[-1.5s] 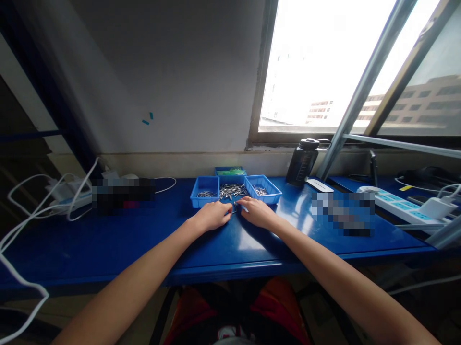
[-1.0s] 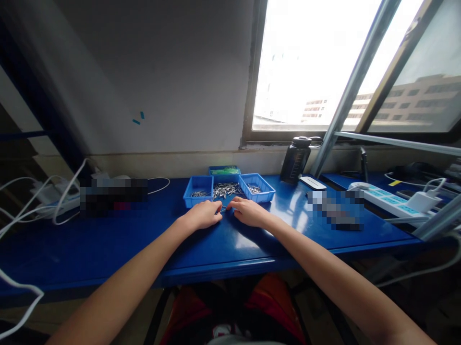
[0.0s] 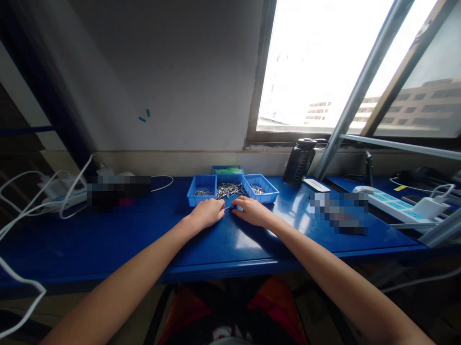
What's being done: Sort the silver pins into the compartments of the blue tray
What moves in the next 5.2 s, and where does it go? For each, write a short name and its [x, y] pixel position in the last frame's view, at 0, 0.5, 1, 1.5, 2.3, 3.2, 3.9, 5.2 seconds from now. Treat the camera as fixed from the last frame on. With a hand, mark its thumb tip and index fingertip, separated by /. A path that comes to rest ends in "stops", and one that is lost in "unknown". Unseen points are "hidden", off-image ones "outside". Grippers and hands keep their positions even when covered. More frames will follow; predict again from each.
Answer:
left hand: [223, 210]/[222, 211] [231, 209]/[229, 211] [229, 206]/[228, 208] [234, 204]/[236, 202] [228, 210]/[227, 215] [229, 204]/[233, 206] stops
right hand: [235, 211]/[231, 207] [240, 208]/[238, 210] [240, 207]/[238, 209] [234, 206]/[236, 210] [236, 209]/[235, 211] [234, 205]/[234, 209] [234, 207]/[241, 214] [236, 206]/[240, 213]

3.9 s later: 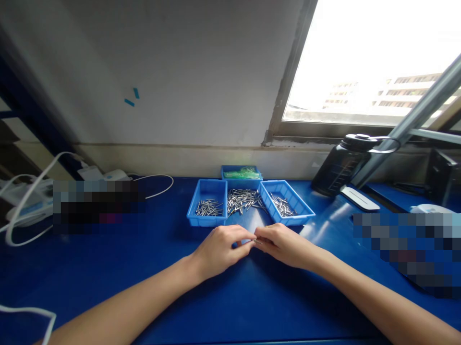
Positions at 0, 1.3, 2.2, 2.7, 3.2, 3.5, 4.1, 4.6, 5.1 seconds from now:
left hand: [252, 244]/[258, 242] [251, 242]/[254, 239] [251, 249]/[252, 244] [247, 245]/[245, 245] [245, 242]/[243, 244] [245, 241]/[243, 243] [247, 239]/[243, 242] [250, 244]/[247, 244] [254, 248]/[258, 244]
right hand: [254, 243]/[262, 251] [258, 243]/[261, 250] [257, 248]/[255, 249] [262, 247]/[264, 252] [263, 246]/[263, 249] [262, 245]/[261, 248] [262, 240]/[262, 247] [264, 243]/[262, 250] [260, 247]/[261, 256]

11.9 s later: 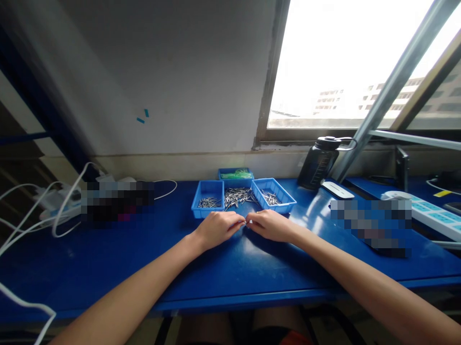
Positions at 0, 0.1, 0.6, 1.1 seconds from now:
silver pin: [246, 222] [247, 223] [244, 219] [264, 191]
left hand: [243, 224]/[246, 223] [243, 226]/[246, 224] [238, 225]/[237, 226] [235, 222]/[232, 220]
right hand: [251, 225]/[249, 227] [251, 225]/[249, 227] [253, 220]/[249, 220] [269, 195]/[268, 195]

